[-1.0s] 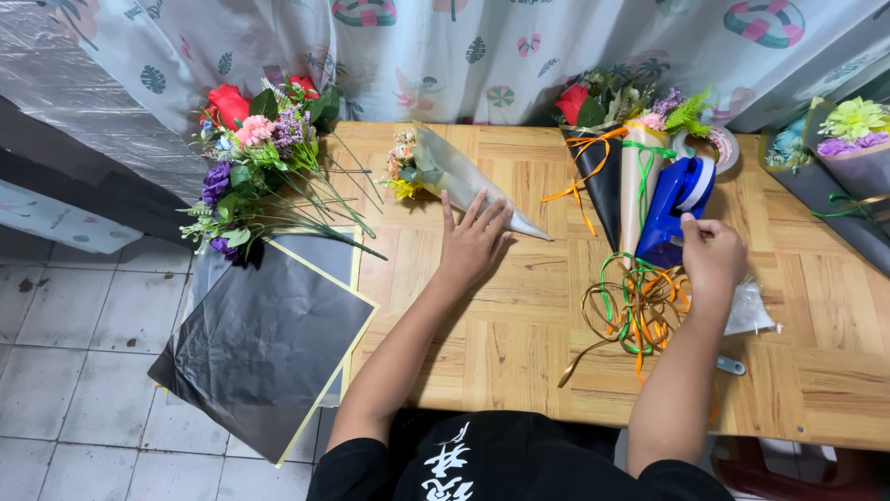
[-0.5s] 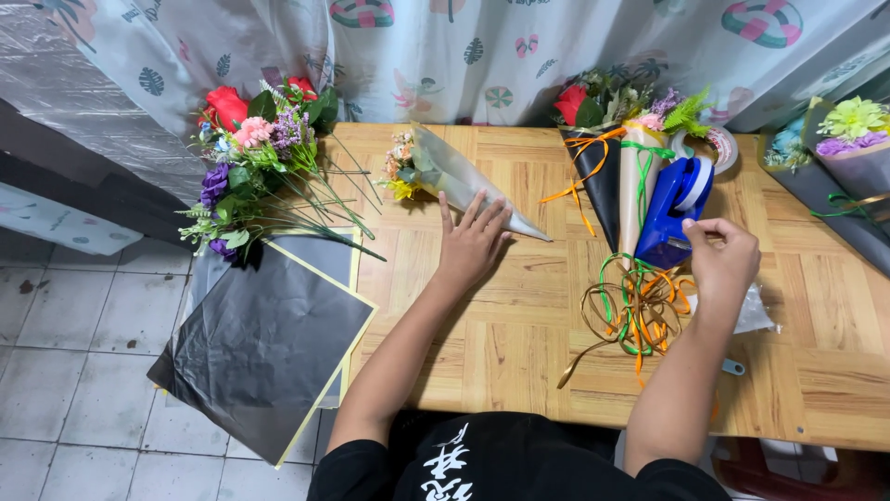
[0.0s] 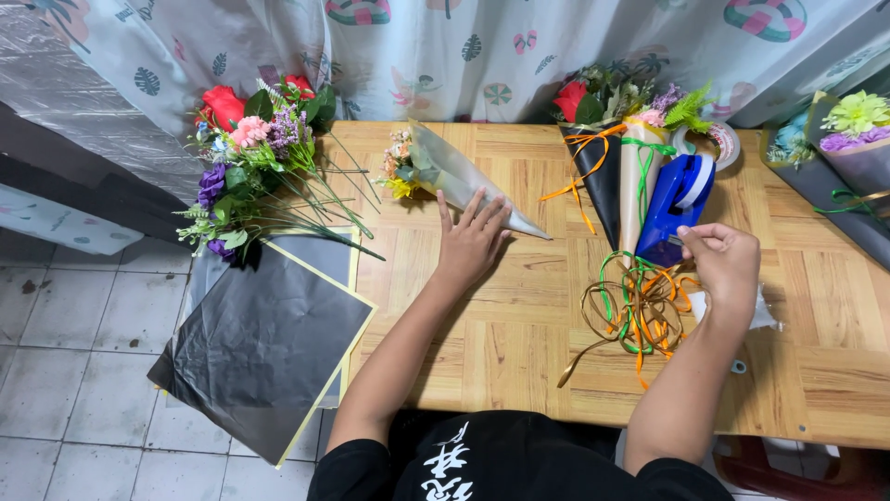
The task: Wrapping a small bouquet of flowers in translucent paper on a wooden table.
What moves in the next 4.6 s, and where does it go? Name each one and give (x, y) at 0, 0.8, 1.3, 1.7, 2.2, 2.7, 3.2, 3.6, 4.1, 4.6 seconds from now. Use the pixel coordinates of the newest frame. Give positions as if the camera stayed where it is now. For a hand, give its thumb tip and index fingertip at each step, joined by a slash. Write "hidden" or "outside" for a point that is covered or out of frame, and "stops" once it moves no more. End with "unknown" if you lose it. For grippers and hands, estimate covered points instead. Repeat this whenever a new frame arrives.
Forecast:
right hand: (682, 228)/(683, 236) (669, 242)/(674, 241) (672, 237)/(704, 216) (667, 250)/(704, 228) (612, 227)/(628, 199) (527, 205)/(525, 201) (519, 207)/(516, 204) (519, 210)/(516, 206) (524, 204)/(519, 200) (524, 204)/(520, 199)

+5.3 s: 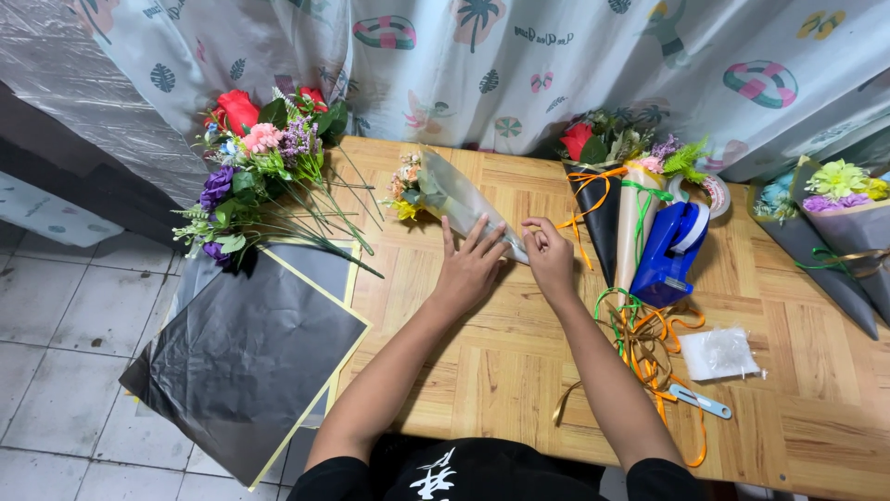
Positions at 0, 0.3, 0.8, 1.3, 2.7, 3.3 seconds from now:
small bouquet in translucent paper cone: (455, 200) (456, 203) (460, 206) (450, 205) (442, 217) (488, 258)
left hand: (503, 261)/(509, 247) (506, 263)/(507, 238) (452, 219)/(444, 197) (406, 185)/(392, 177) (388, 166)/(418, 162) (456, 189)/(473, 197)
right hand: (526, 238)/(521, 231) (519, 239)/(519, 246) (496, 250)/(514, 230) (491, 253)/(511, 225) (499, 246)/(477, 299) (516, 236)/(524, 219)

